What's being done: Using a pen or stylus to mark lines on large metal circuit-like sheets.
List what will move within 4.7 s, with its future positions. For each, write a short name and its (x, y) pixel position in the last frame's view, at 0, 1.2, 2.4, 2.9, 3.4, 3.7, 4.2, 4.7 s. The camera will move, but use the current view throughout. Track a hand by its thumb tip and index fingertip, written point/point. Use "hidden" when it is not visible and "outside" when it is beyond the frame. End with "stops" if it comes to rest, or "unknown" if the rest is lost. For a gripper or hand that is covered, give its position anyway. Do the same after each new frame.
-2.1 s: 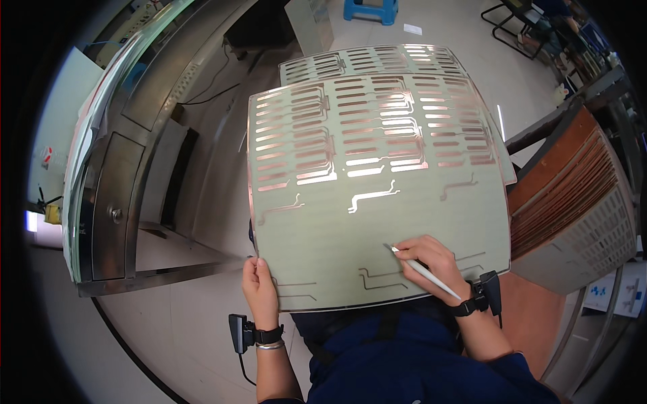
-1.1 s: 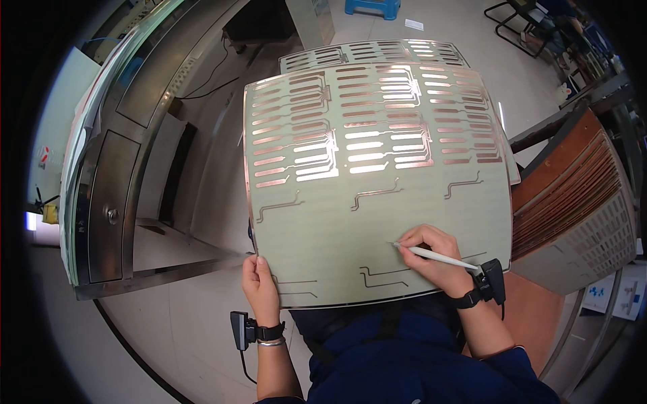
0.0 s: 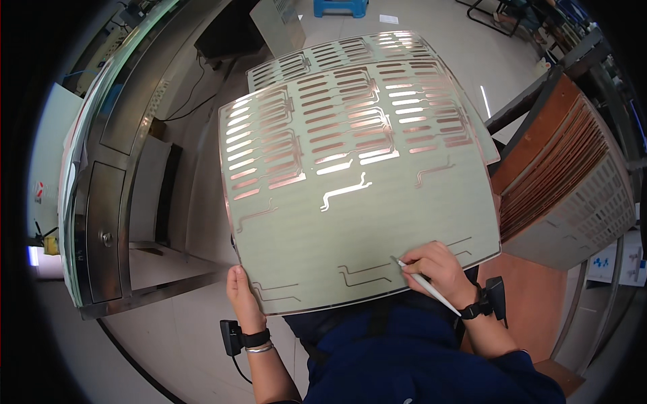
pale green circuit sheet with copper traces: (354, 180) (367, 175) (350, 167) (345, 169) (331, 120) (429, 192) (413, 168) (364, 169)
white pen-like stylus: (428, 287) (403, 310) (451, 254) (514, 178) (549, 161) (546, 167) (541, 175) (536, 183)
left hand: (236, 266)/(249, 268) (232, 265)/(245, 263) (221, 204)/(237, 209) (219, 229)/(234, 228) (177, 233)/(180, 231) (188, 218)/(179, 210) (244, 212)/(247, 197) (233, 228)/(237, 206)
right hand: (407, 273)/(412, 269) (377, 299)/(381, 294) (448, 236)/(442, 226) (506, 152)/(506, 140) (531, 127)/(524, 115) (577, 110)/(571, 91) (520, 140)/(510, 126) (525, 168)/(512, 157)

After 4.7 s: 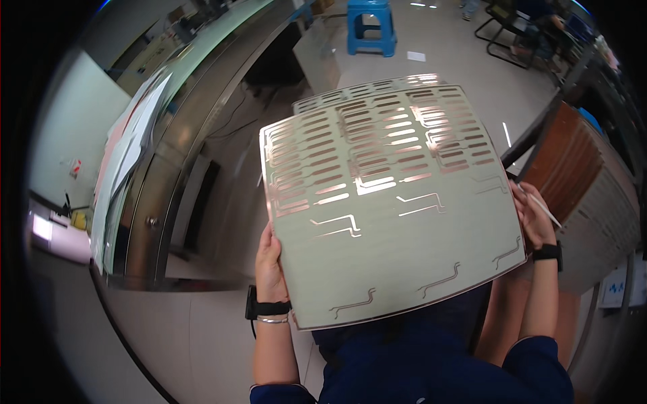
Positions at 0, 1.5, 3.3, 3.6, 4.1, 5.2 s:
pale green circuit sheet with copper traces: (389, 194) (376, 209) stops
white pen-like stylus: (541, 206) (434, 296) (424, 286) (418, 282) (420, 276) (424, 278)
right hand: (530, 193)/(519, 184) (411, 289)/(411, 281) (402, 277)/(401, 266) (398, 273)/(395, 263) (398, 266)/(396, 259) (402, 271)/(400, 264)

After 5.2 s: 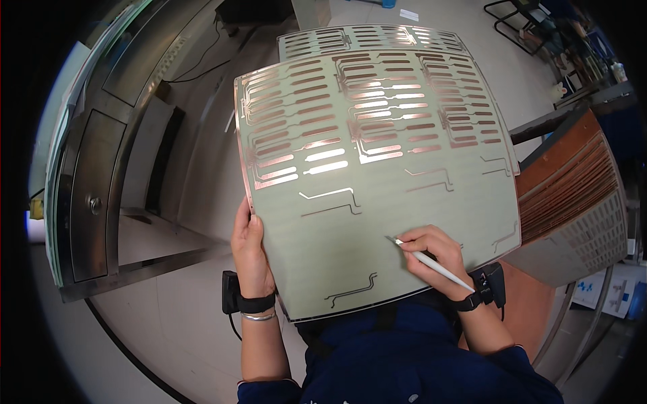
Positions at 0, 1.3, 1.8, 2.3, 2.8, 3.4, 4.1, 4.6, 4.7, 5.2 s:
pale green circuit sheet with copper traces: (380, 174) hidden hidden (377, 172) (378, 172) (377, 172) (377, 172) (378, 170) (378, 170) (368, 168)
white pen-like stylus: (434, 266) (443, 234) (443, 236) (443, 236) (443, 237) (440, 233) (432, 215) (441, 211) (438, 214) (365, 286)
right hand: (408, 253)/(407, 247) (403, 238)/(413, 234) (403, 237)/(412, 233) (403, 236)/(412, 233) (403, 237)/(413, 234) (400, 229)/(409, 228) (391, 209)/(400, 206) (399, 208)/(405, 207) (398, 212)/(401, 207) (345, 278)/(337, 272)

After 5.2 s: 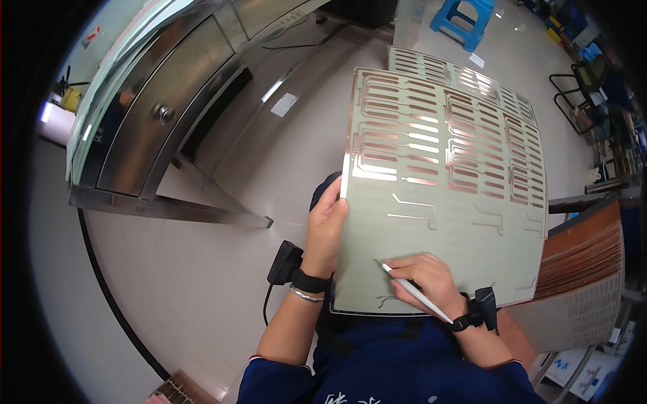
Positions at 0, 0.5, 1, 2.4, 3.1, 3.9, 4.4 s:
pale green circuit sheet with copper traces: (450, 194) (448, 194) (447, 194) (452, 190) (453, 191) (452, 184) (468, 180)
white pen-like stylus: (417, 294) (428, 301) (424, 298) (516, 271) (500, 283) (536, 271) (547, 283)
right hand: (398, 282)/(397, 274) (410, 287)/(411, 284) (404, 283)/(409, 282) (511, 255)/(516, 252) (493, 266)/(500, 264) (544, 253)/(543, 246) (547, 262)/(545, 255)

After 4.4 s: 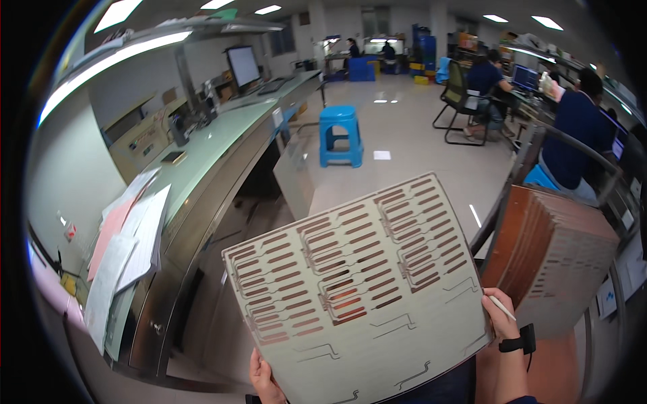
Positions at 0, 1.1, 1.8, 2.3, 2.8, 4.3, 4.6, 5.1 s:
pale green circuit sheet with copper traces: (362, 301) (583, 367) (565, 357) (568, 280) stops
pale green circuit sheet with copper traces: (341, 214) (341, 214) (341, 214) (341, 214) (362, 277) (364, 305) (355, 309) (370, 298)
white pen-like stylus: (501, 307) hidden hidden (494, 295) (477, 293) (331, 379) (327, 379) (332, 372)
left hand: (265, 360)/(259, 343) (538, 369)/(543, 345) (526, 367)/(530, 371) (369, 342)/(375, 336) (283, 327)/(286, 331) (283, 370)/(293, 373) (282, 371)/(289, 373) (290, 366)/(295, 367)
right hand: (486, 296)/(483, 292) (569, 396)/(568, 388) (569, 349)/(577, 347) (491, 281)/(492, 269) (471, 282)/(471, 275) (322, 378)/(307, 374) (318, 377)/(304, 374) (321, 371)/(312, 371)

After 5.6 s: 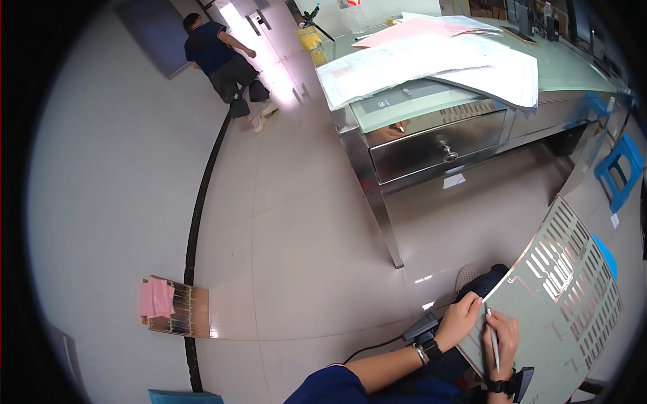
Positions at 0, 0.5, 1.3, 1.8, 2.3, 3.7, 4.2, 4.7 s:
white pen-like stylus: (494, 341) (495, 338) (495, 359) (486, 357) (487, 356) (518, 354) (520, 355) (538, 343)
right hand: (490, 327)/(490, 320) (490, 325)/(489, 317) (488, 346)/(492, 337) (478, 346)/(483, 336) (482, 341)/(486, 335) (514, 341)/(519, 335) (516, 339)/(521, 333) (521, 329)/(526, 329)

